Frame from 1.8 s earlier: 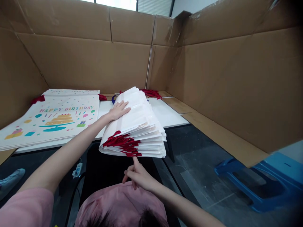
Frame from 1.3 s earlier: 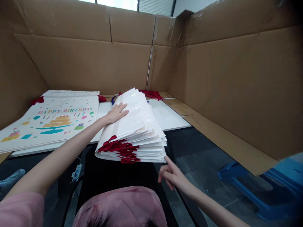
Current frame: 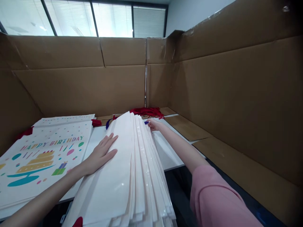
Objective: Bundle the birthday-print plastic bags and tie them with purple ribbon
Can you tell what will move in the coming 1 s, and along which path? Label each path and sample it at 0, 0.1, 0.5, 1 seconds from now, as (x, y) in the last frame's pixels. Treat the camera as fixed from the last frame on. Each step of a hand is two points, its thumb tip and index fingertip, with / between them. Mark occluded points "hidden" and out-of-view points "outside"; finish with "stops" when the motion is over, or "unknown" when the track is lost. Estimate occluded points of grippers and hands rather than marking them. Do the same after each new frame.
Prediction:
folded stack of white plastic bags with red handles: (124, 173) (125, 169) (128, 155) (128, 150)
right hand: (145, 121)/(145, 128) (143, 119)/(143, 126) (132, 116)/(134, 124) unknown

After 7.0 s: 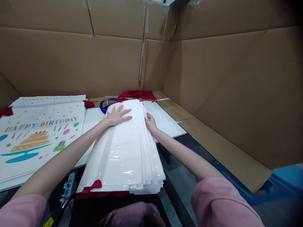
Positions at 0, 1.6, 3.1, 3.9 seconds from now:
folded stack of white plastic bags with red handles: (124, 146) (128, 146) (126, 142) (133, 132)

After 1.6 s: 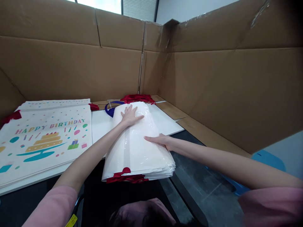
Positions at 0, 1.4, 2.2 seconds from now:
folded stack of white plastic bags with red handles: (137, 142) (137, 137) (139, 130)
left hand: (142, 116)/(136, 108) (115, 127)/(110, 131) (116, 128)/(114, 132)

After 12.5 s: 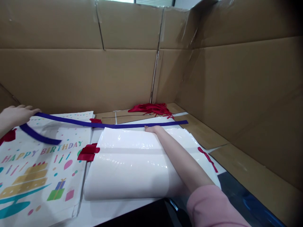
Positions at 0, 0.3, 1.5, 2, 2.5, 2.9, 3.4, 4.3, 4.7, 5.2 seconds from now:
folded stack of white plastic bags with red handles: (147, 161) (147, 161) (149, 163) (152, 162) (154, 160) (155, 161) (154, 163) (151, 176) (149, 184) (149, 200)
long purple ribbon: hidden (91, 126) (87, 132) stops

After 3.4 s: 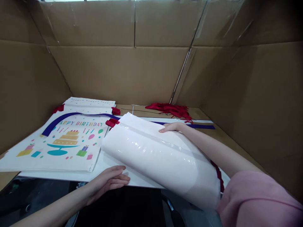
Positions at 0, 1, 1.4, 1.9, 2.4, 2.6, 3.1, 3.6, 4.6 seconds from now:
folded stack of white plastic bags with red handles: (159, 158) (152, 165) (149, 170) (146, 180) (147, 178) (148, 178) (149, 175) (149, 175) (158, 171)
long purple ribbon: (111, 116) (111, 116) (111, 116) (111, 116) (111, 116) (108, 116) (107, 117) (109, 123) hidden
left hand: (122, 166)/(125, 169) (126, 145)/(127, 146) (124, 144)/(125, 144) (122, 146)/(125, 146) (117, 133)/(118, 144) (121, 114)/(124, 117) stops
right hand: (159, 131)/(161, 128) (160, 136)/(162, 140) (159, 143)/(157, 149) (160, 155)/(153, 159) (162, 158)/(166, 158) (163, 158)/(167, 161) (164, 158)/(167, 161) (163, 158)/(164, 161) (177, 164)/(181, 167)

